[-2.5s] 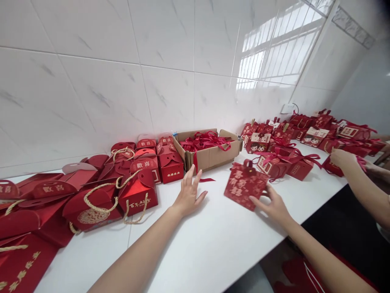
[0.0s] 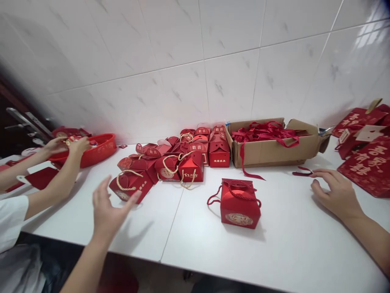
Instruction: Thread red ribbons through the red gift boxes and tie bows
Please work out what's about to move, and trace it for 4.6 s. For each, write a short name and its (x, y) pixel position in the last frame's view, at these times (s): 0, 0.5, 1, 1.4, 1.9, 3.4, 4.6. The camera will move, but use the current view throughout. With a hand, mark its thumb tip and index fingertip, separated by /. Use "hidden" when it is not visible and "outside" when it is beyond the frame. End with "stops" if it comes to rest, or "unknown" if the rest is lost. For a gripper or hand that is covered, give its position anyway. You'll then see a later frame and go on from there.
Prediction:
red gift box with gold rope handles: (132, 185) (168, 208) (223, 174) (218, 166) stops
orange-red patterned gift box with gold rope: (127, 164) (127, 164) (127, 164) (127, 164) (131, 167) (192, 199) (173, 188)
left hand: (138, 193)/(111, 176) (159, 220)/(156, 195) (216, 186)/(217, 165) (189, 188)/(183, 165) (138, 168)/(137, 161) (182, 209)/(193, 192) (168, 198)/(175, 187)
right hand: (315, 180)/(312, 178) (316, 182)/(313, 177) (318, 182)/(316, 179) (326, 179)/(323, 175) (326, 179)/(323, 176) (324, 181)/(319, 180) (324, 181)/(318, 180)

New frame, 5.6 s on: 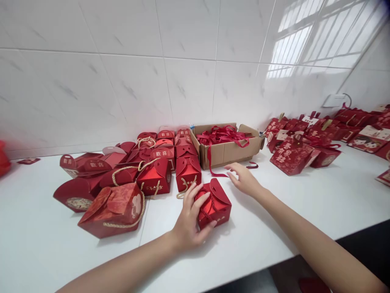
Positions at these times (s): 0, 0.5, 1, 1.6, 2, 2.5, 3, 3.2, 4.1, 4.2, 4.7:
red gift box with red rope handles: (213, 204) (213, 206) (212, 203) (213, 207) (214, 206) (215, 206) (215, 207) (216, 205) (219, 205) (220, 205) (224, 205)
red satin ribbon: (213, 172) (250, 158) (292, 139) (236, 180) (235, 184) (241, 185) (239, 191) (238, 190) (261, 154) (269, 155) (213, 190)
left hand: (212, 223)/(209, 196) (203, 217)/(194, 186) (207, 220)/(212, 222) (215, 192)/(211, 191) (218, 195)/(214, 191) (215, 186)/(216, 192) (214, 187)/(211, 194) (214, 183)/(212, 188) (221, 203)/(205, 196) (223, 201)/(206, 192) (214, 210)/(203, 187)
right hand: (228, 175)/(225, 171) (269, 161)/(261, 168) (376, 83)/(296, 104) (234, 183)/(231, 189) (231, 180)/(235, 186) (228, 181)/(230, 187) (228, 189)/(225, 192) (224, 182)/(221, 184) (278, 119)/(278, 126) (279, 122)/(280, 131) (228, 186)/(231, 191)

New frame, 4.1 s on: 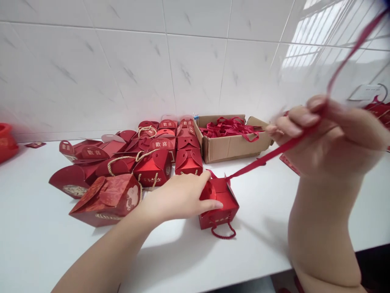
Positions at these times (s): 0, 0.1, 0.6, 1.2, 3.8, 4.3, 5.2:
red gift box with red rope handles: (219, 203) (220, 205) (224, 206) (224, 206) (204, 200) stops
red satin ribbon: (277, 151) (287, 153) (215, 187) (213, 190) (200, 182) (197, 183) (196, 200)
left hand: (221, 204)/(204, 194) (223, 202)/(205, 189) (213, 213)/(203, 183) (215, 213)/(202, 185) (122, 125)/(61, 69) (127, 119)/(110, 88) (182, 95)/(178, 84)
right hand: (313, 103)/(312, 113) (313, 108)/(313, 120) (231, 186)/(234, 191) (228, 189)/(232, 191) (249, 172)/(244, 168) (262, 152)/(251, 148) (239, 90)/(233, 103)

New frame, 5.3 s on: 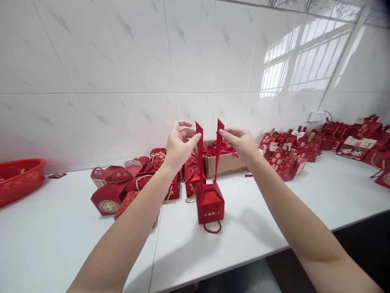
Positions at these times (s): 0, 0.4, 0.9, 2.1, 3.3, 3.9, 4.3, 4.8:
red satin ribbon: (208, 187) (208, 188) (208, 188) (215, 177) (211, 184) (212, 193) stops
left hand: (201, 135)/(194, 128) (199, 132)/(190, 126) (203, 133)/(199, 129) (203, 145)/(208, 145) (169, 181)/(168, 185) (160, 200)/(164, 204) (181, 196)/(181, 196) (203, 191)/(192, 201)
right hand: (219, 131)/(218, 135) (216, 132)/(214, 134) (211, 133)/(211, 137) (214, 148)/(211, 154) (255, 180)/(258, 187) (267, 192)/(275, 199) (254, 176)/(251, 173) (228, 189)/(235, 200)

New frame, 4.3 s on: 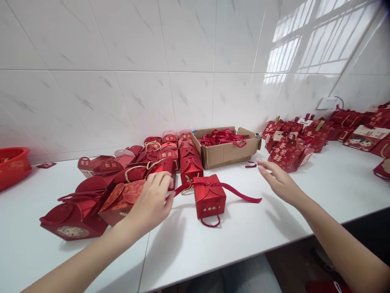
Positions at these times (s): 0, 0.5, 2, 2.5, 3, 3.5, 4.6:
left hand: (173, 191)/(174, 190) (198, 184)/(186, 195) (209, 164)/(209, 167) (205, 181)/(201, 183) (207, 184)/(202, 181) (206, 183)/(202, 180) (210, 185)/(206, 183)
right hand: (257, 169)/(254, 165) (227, 183)/(234, 195) (205, 187)/(210, 193) (205, 180)/(215, 177) (206, 181)/(209, 178) (206, 185)/(204, 185) (208, 179)/(207, 188)

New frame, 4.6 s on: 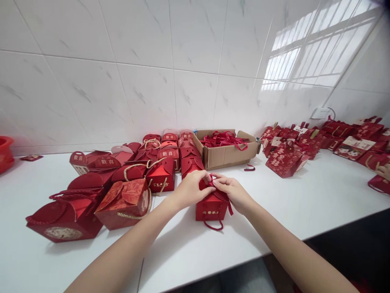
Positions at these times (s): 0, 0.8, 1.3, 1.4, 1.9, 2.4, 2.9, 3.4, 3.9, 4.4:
red satin ribbon: (213, 184) (215, 190) (214, 190) (215, 191) (213, 190) (210, 187) (207, 189) (206, 196) (206, 196) (210, 193)
left hand: (214, 187)/(210, 185) (207, 188)/(210, 188) (207, 187)/(211, 188) (207, 187)/(211, 188) (205, 187)/(208, 189) (202, 185)/(207, 187) (203, 186)/(205, 189) (203, 182)/(206, 184) (201, 181)/(204, 187) (214, 186)/(203, 187)
right hand: (213, 181)/(211, 190) (225, 186)/(222, 186) (218, 190)/(210, 182) (218, 189)/(211, 183) (224, 187)/(213, 189) (221, 186)/(215, 185) (227, 188)/(209, 187) (224, 190)/(208, 197) stops

